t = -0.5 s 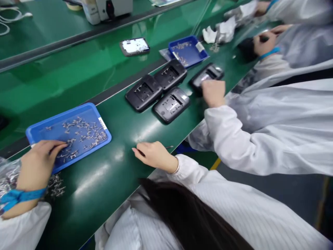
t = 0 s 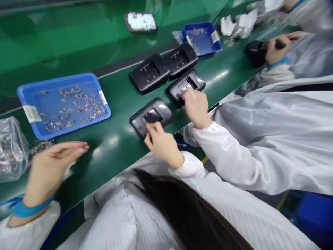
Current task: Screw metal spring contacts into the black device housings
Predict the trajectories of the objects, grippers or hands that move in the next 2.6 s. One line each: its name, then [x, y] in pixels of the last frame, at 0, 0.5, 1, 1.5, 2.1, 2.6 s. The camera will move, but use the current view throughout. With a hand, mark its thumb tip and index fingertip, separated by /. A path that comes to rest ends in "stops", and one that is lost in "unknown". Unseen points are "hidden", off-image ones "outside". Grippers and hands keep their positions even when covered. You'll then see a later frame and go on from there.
black device housing: [151, 118] [111, 160] [109, 159] [112, 157] [113, 156] [115, 154]
thin black-handled screwdriver: [157, 140] [152, 150] [146, 162] [147, 161] [146, 160] hidden
small metal spring contact: [86, 134] [110, 158] [108, 157] [110, 157] hidden hidden
right hand: [147, 132]/[146, 124] [111, 191]/[104, 172] [112, 190]/[106, 172] stops

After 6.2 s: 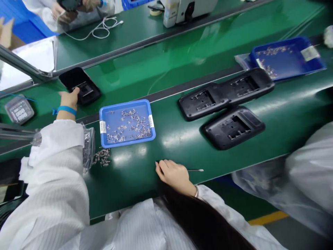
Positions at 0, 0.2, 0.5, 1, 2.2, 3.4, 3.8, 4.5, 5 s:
black device housing: [234, 127] [234, 127] [234, 127] [180, 140] [152, 169] [155, 171] [156, 170] [158, 171] [153, 173]
thin black-handled screwdriver: [187, 170] [187, 169] [188, 174] [175, 169] hidden hidden [174, 199] hidden hidden
small metal spring contact: hidden hidden hidden hidden [152, 189] [153, 181] [153, 184] hidden hidden
right hand: [159, 162]/[163, 170] [158, 160]/[163, 169] [157, 164]/[165, 172] [169, 162]/[171, 162] [157, 187]/[152, 185] [157, 187]/[154, 182] [165, 194]/[162, 188] unknown

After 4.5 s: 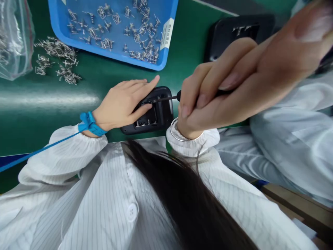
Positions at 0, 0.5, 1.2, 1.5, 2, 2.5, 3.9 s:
black device housing: [148, 111] [143, 112] [146, 111] [155, 109] hidden hidden hidden
black device housing: [229, 84] [229, 84] [229, 84] [229, 84] [229, 84] [229, 84] [147, 109]
thin black-handled screwdriver: hidden hidden [191, 106] [182, 117] [184, 111] [183, 111] hidden
small metal spring contact: hidden hidden hidden hidden hidden outside [152, 118]
left hand: [151, 107]/[160, 81] [149, 104]/[158, 81] [137, 142]/[148, 130] [99, 132]/[119, 96] unknown

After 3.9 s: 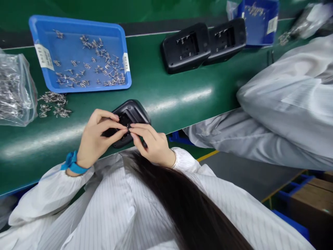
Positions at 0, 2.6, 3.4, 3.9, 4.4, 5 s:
black device housing: [127, 122] [133, 121] [47, 16] outside outside hidden
black device housing: [186, 48] [186, 48] [186, 48] [186, 48] [186, 48] [154, 100]
left hand: [126, 127]/[124, 128] [138, 123]/[126, 91] unknown

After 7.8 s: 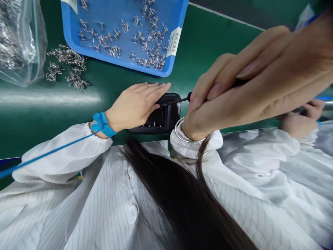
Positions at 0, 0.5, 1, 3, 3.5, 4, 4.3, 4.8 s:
black device housing: [281, 47] [281, 47] [281, 47] [281, 47] [281, 47] [283, 40] [200, 89] [158, 102]
thin black-handled screwdriver: hidden hidden [182, 131] [197, 103] [196, 102] [260, 93] [240, 107] [206, 130]
left hand: [158, 106]/[172, 87] [159, 105]/[168, 86] [157, 108]/[164, 87] unknown

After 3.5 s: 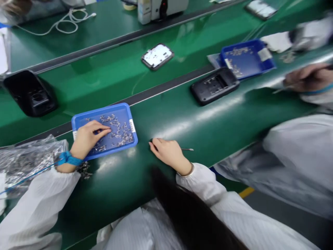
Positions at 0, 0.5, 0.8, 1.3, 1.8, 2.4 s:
black device housing: [215, 85] [214, 81] [175, 139] [148, 162] [151, 151] [151, 151]
thin black-handled screwdriver: [178, 149] [233, 116] [225, 135] [210, 169] [195, 204] [207, 210]
left hand: [112, 130]/[110, 130] [118, 148]/[113, 143] [136, 182]/[132, 183] [136, 205]/[139, 203] [164, 203]/[167, 194] [169, 196]/[167, 178]
right hand: [151, 143]/[156, 147] [211, 91]/[214, 86] [174, 160]/[169, 148] [152, 197]/[144, 183] [166, 210]/[160, 204] [176, 204]/[173, 200]

